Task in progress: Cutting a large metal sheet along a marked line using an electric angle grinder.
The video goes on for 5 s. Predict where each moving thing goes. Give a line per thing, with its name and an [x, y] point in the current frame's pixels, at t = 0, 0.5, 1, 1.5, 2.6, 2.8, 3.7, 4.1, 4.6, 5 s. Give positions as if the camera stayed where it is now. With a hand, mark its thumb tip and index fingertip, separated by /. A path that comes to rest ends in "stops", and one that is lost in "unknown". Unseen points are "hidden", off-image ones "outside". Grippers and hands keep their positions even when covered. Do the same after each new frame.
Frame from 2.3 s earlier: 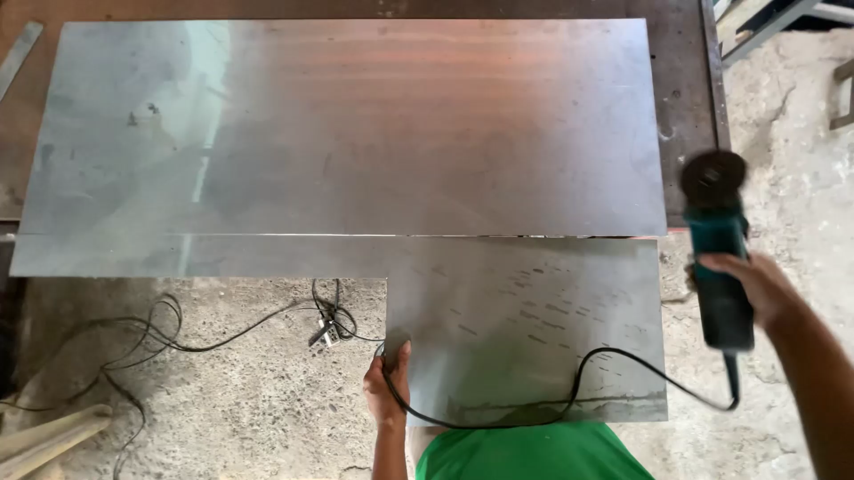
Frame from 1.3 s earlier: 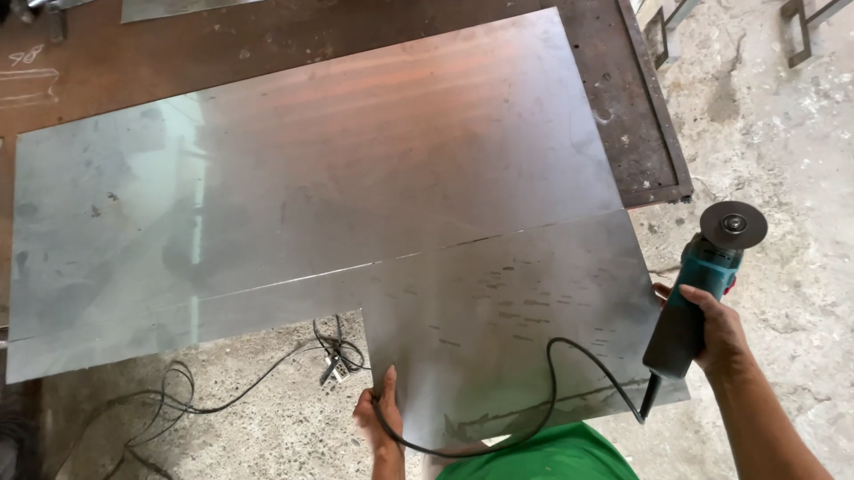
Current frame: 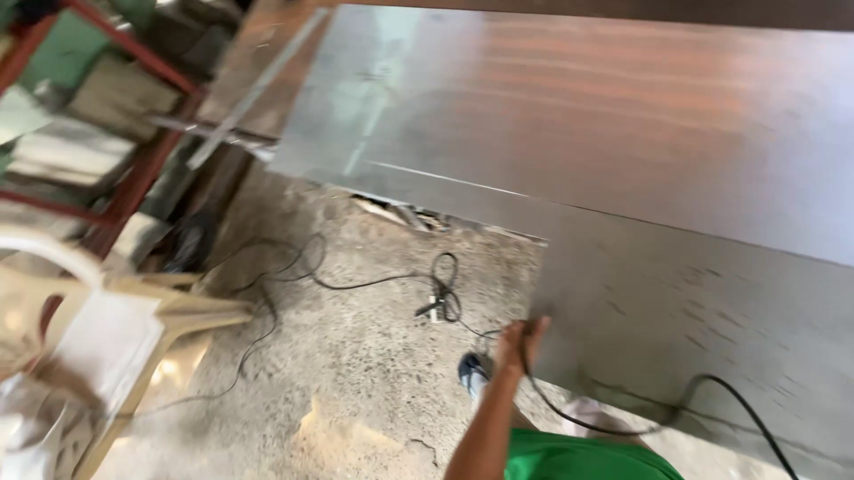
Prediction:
teal corded angle grinder: hidden hidden [785, 202] [669, 167] [661, 171] [669, 172] [653, 175] [663, 176] [657, 174] [615, 166]
left hand: [551, 324]/[534, 338] [584, 315]/[565, 331] [571, 327]/[555, 341] [565, 328]/[552, 346] [574, 333]/[555, 354] [574, 333]/[555, 355] [572, 334]/[554, 355] [575, 332]/[557, 352] [575, 334]/[557, 350] [585, 335]/[567, 350]

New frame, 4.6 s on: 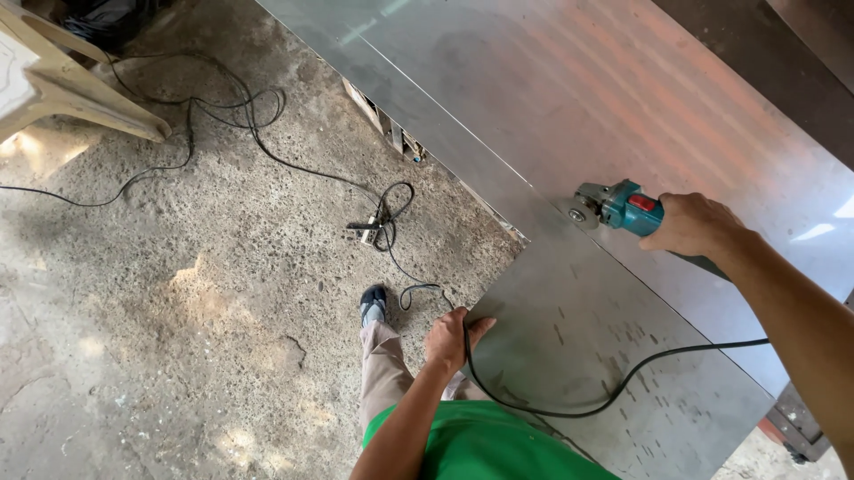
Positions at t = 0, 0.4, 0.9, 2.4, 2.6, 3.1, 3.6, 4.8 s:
teal corded angle grinder: [642, 216] [612, 190] [598, 178] [599, 186] [578, 169] [562, 164] [582, 177] [609, 182]
left hand: [493, 323]/[469, 330] [501, 327]/[476, 333] [500, 330]/[474, 336] [501, 334]/[479, 343] [503, 335]/[478, 341] [491, 335]/[469, 342] [452, 321]/[439, 325] [450, 301]/[436, 309]
right hand: [646, 249]/[667, 225] [618, 222]/[636, 200] [603, 210]/[621, 187] [605, 217]/[619, 197] [581, 200]/[595, 178] [567, 195]/[582, 174] [589, 209]/[599, 188] [614, 213]/[630, 192]

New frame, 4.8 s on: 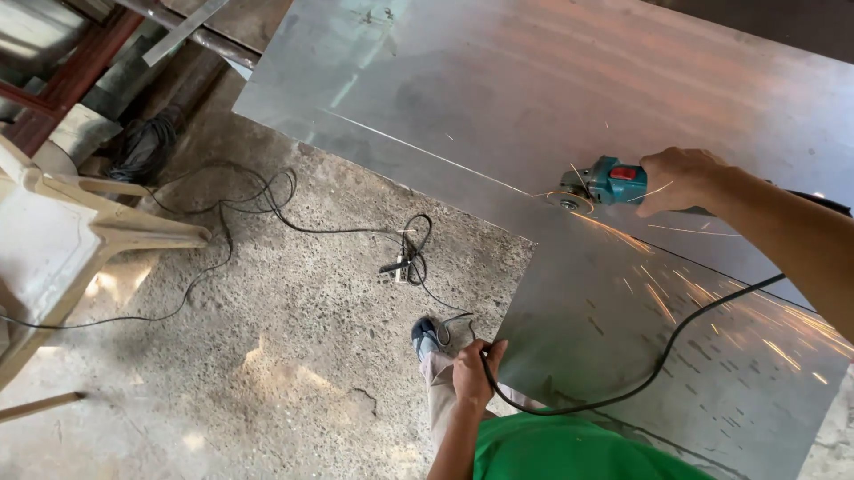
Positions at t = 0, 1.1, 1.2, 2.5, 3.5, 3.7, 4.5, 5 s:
teal corded angle grinder: [630, 185] [624, 189] [624, 189] [620, 188] [597, 177] [586, 173] [609, 181] [611, 178]
right hand: [646, 216]/[656, 189] [641, 216]/[648, 190] [642, 216]/[650, 193] [636, 217]/[644, 190] [613, 206]/[623, 183] [601, 202]/[609, 177] [624, 212]/[632, 184] [627, 206]/[636, 179]

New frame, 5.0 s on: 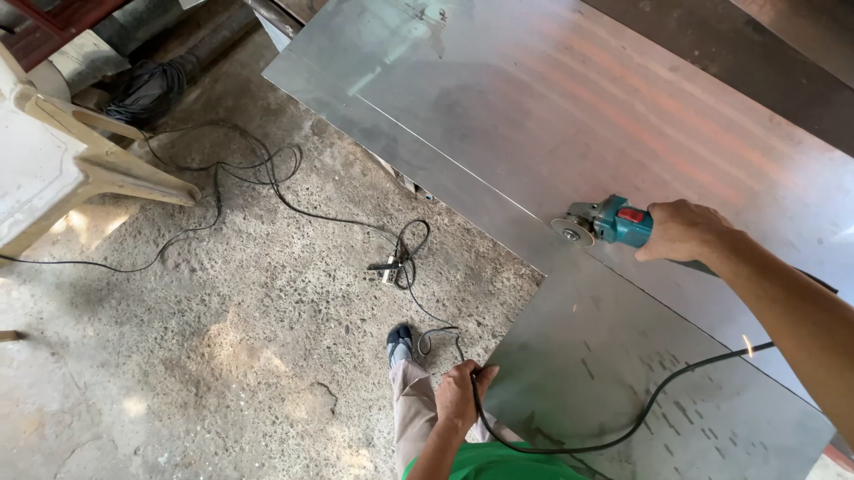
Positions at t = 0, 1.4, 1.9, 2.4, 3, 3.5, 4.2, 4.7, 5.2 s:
teal corded angle grinder: [634, 228] [606, 215] [616, 221] [630, 224] [620, 208] [623, 211] [624, 211] [621, 208] [597, 193]
right hand: [645, 258]/[657, 234] [617, 247]/[626, 225] [626, 255]/[634, 236] [643, 255]/[654, 230] [632, 238]/[645, 216] [634, 243]/[649, 220] [635, 243]/[650, 218] [631, 241]/[647, 218] [608, 223]/[622, 199]

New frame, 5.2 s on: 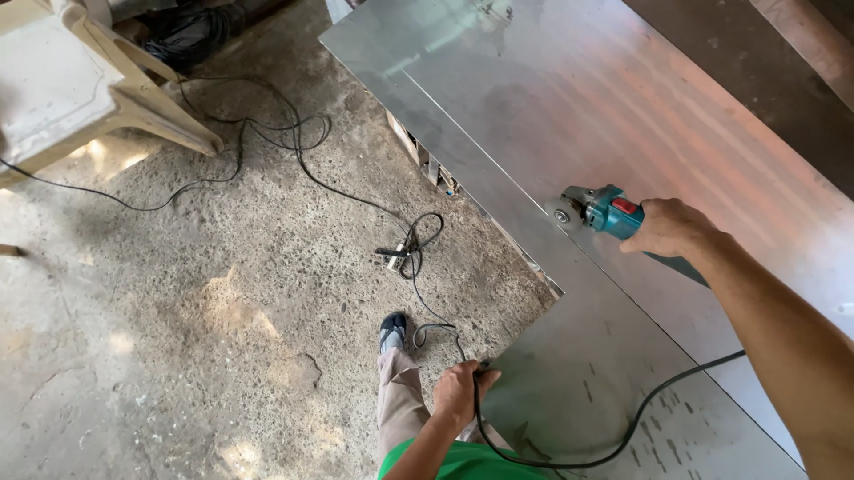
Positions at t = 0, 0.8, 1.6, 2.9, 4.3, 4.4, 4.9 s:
teal corded angle grinder: [623, 220] [640, 239] [635, 237] [602, 215] [612, 227] [613, 226] [604, 218]
right hand: [629, 251]/[647, 231] [647, 271]/[663, 250] [641, 269]/[656, 249] [606, 244]/[621, 226] [619, 258]/[634, 238] [620, 258]/[634, 241] [610, 247]/[623, 233]

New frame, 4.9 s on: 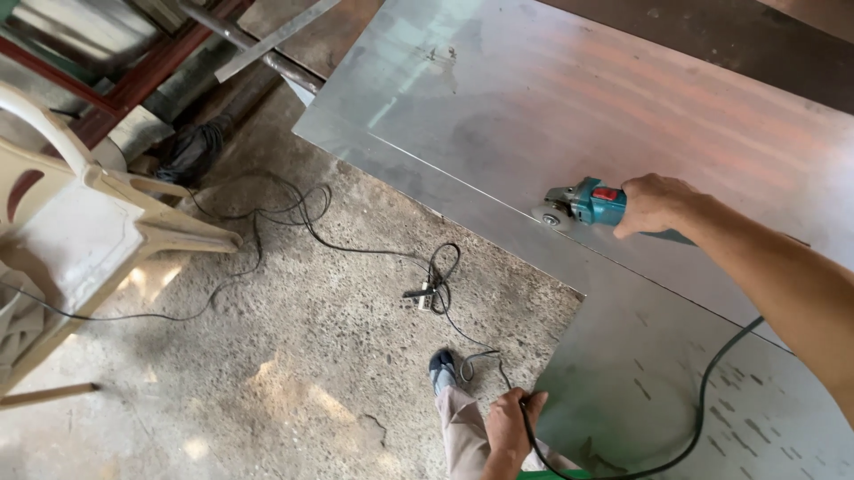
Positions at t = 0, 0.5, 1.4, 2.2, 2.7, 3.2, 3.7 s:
right hand: [624, 235]/[634, 216] [618, 236]/[625, 214] [629, 231]/[640, 213] [624, 228]/[628, 205] [612, 225]/[619, 203] [620, 230]/[630, 210] [624, 231]/[633, 212]

